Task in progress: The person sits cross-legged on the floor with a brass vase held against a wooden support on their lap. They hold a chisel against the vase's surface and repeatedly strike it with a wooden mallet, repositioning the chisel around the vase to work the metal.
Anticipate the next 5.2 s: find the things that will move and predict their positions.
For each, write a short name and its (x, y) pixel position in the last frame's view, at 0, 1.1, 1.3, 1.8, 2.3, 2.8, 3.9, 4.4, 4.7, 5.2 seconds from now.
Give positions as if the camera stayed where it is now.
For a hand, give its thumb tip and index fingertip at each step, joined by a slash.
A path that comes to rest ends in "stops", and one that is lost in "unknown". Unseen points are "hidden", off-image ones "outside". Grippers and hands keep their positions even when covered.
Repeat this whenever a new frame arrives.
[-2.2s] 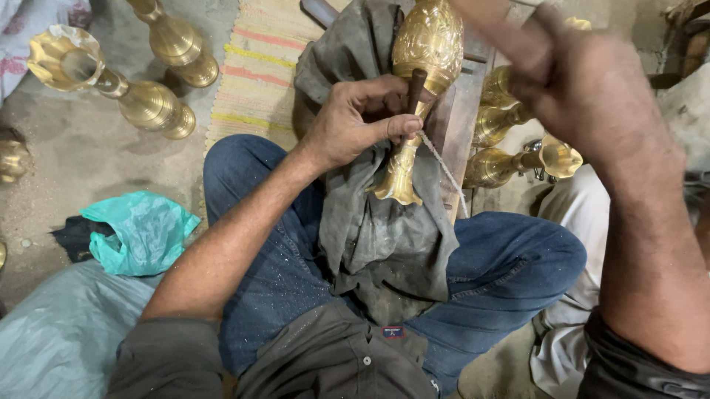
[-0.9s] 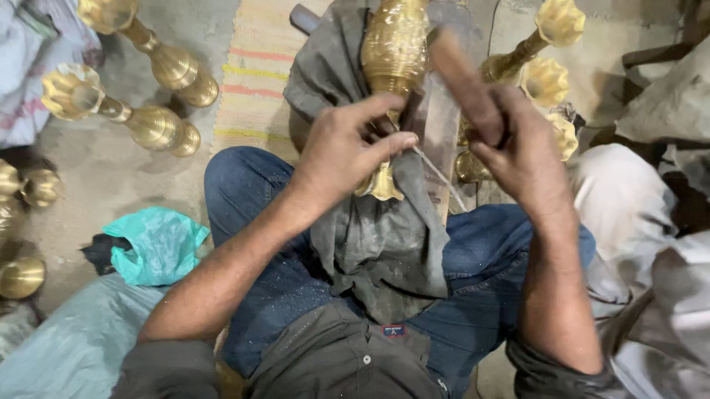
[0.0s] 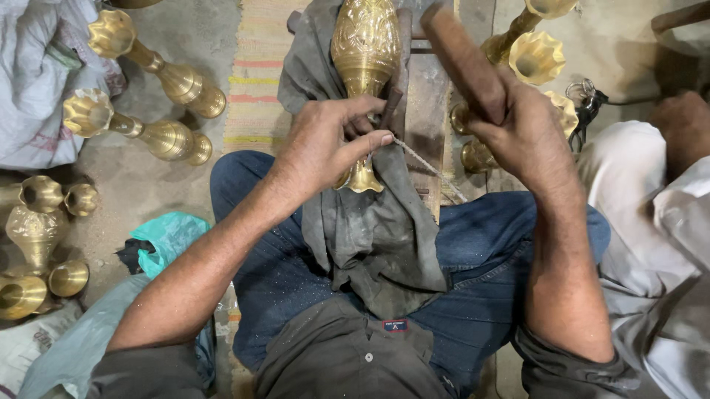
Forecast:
wooden mallet stick: (466, 67) (462, 69) (467, 56) (446, 87) (451, 53) (438, 86) (451, 62) (438, 75) (450, 35) (439, 78)
left hand: (387, 141)/(379, 107) (387, 140)/(380, 110) (389, 136)/(380, 104) (390, 138)/(383, 110) (389, 140)/(384, 110) (391, 137)/(386, 116) (387, 136)/(389, 111) stops
right hand: (464, 133)/(480, 89) (468, 136)/(480, 81) (472, 129)/(482, 79) (474, 118)/(484, 78) (461, 114)/(463, 64) (472, 119)/(474, 69) (474, 104)/(476, 64) (475, 103)/(479, 52) (472, 106)/(481, 59) (483, 105)/(482, 59)

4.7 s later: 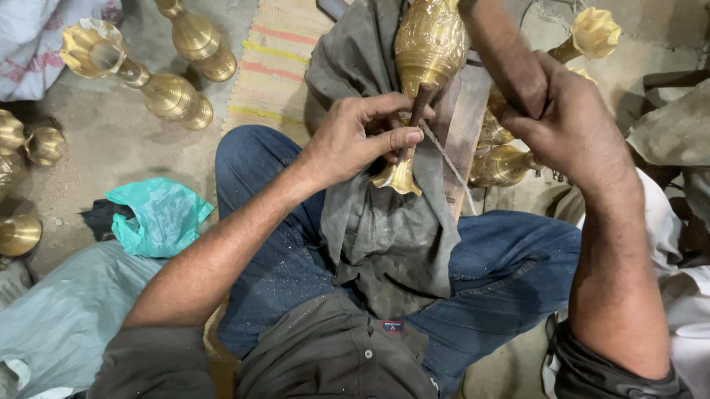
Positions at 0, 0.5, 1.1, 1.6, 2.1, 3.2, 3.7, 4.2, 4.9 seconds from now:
wooden mallet stick: (505, 53) (482, 92) (506, 63) (478, 90) (491, 96) (425, 321) (425, 321) (421, 286) (556, 150)
small dark metal chisel: (418, 111) (417, 111) (414, 112) (413, 111) (409, 113) (293, 83) (279, 72) (440, 96) (437, 93)
left hand: (417, 140)/(423, 116) (415, 139)/(421, 117) (415, 139)/(424, 117) (413, 139)/(426, 120) (407, 137)/(418, 119) (308, 69)/(304, 57) (297, 66)/(289, 52) (436, 121)/(440, 83) (432, 119)/(435, 86)
right hand: (498, 124)/(514, 81) (507, 126)/(514, 81) (505, 121)/(515, 86) (508, 124)/(519, 90) (517, 135)/(534, 96) (416, 198)/(420, 191) (410, 194)/(412, 188) (414, 319)/(432, 277) (524, 195)/(561, 154)

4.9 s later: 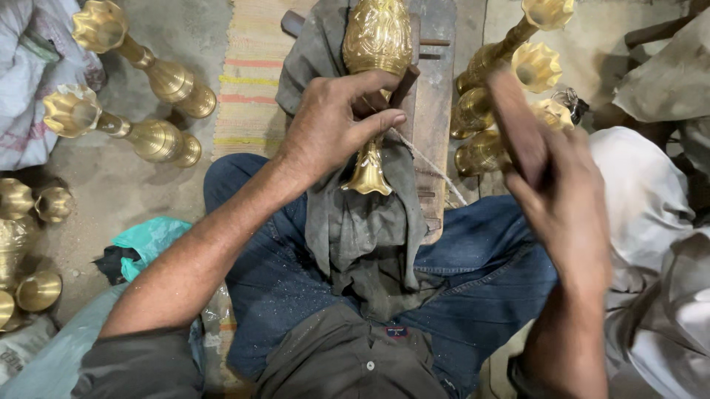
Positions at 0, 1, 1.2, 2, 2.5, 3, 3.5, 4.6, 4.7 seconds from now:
wooden mallet stick: (518, 127) (490, 44) (495, 39) (486, 39) (468, 47) (456, 51) (454, 14) (453, 3) (436, 45)
small dark metal chisel: (401, 92) (403, 89) (405, 89) (402, 90) (400, 89) (397, 85) (394, 85) (386, 91) (387, 90)
right hand: (508, 177)/(535, 130) (491, 99)/(509, 53) (495, 94)/(509, 36) (496, 98)/(512, 59) (486, 82)/(496, 35) (497, 84)/(503, 41) (495, 59)/(505, 23) (489, 44)/(505, 15) (493, 52)/(507, 24)

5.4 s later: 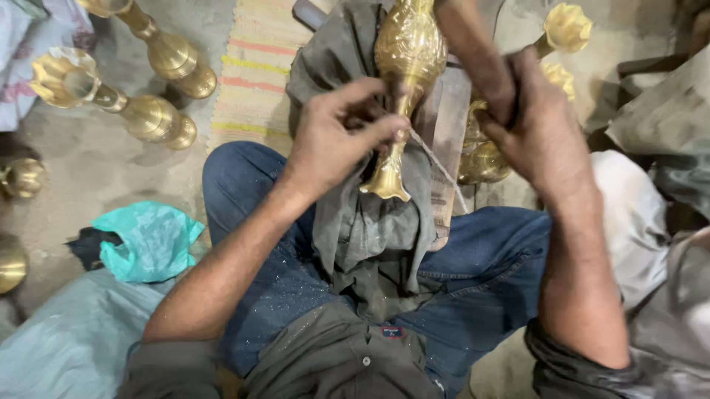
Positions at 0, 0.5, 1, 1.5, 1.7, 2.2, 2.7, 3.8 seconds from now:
wooden mallet stick: (479, 58) (453, 97) (454, 105) (475, 80) (469, 79) (463, 95) (454, 98) (471, 84)
small dark metal chisel: (396, 106) (409, 118) (406, 116) (407, 116) (407, 116) (404, 117) (409, 116) (412, 118)
left hand: (396, 126)/(393, 95) (409, 145)/(400, 109) (404, 146)/(396, 110) (407, 143)/(398, 107) (403, 147)/(396, 110) (398, 149)/(390, 118) (409, 145)/(401, 109) (414, 143)/(412, 117)
right hand: (477, 114)/(504, 75) (460, 142)/(478, 109) (469, 147)/(485, 109) (467, 145)/(482, 92) (463, 144)/(478, 100) (460, 136)/(476, 92) (470, 138)/(479, 97) (484, 124)/(497, 84)

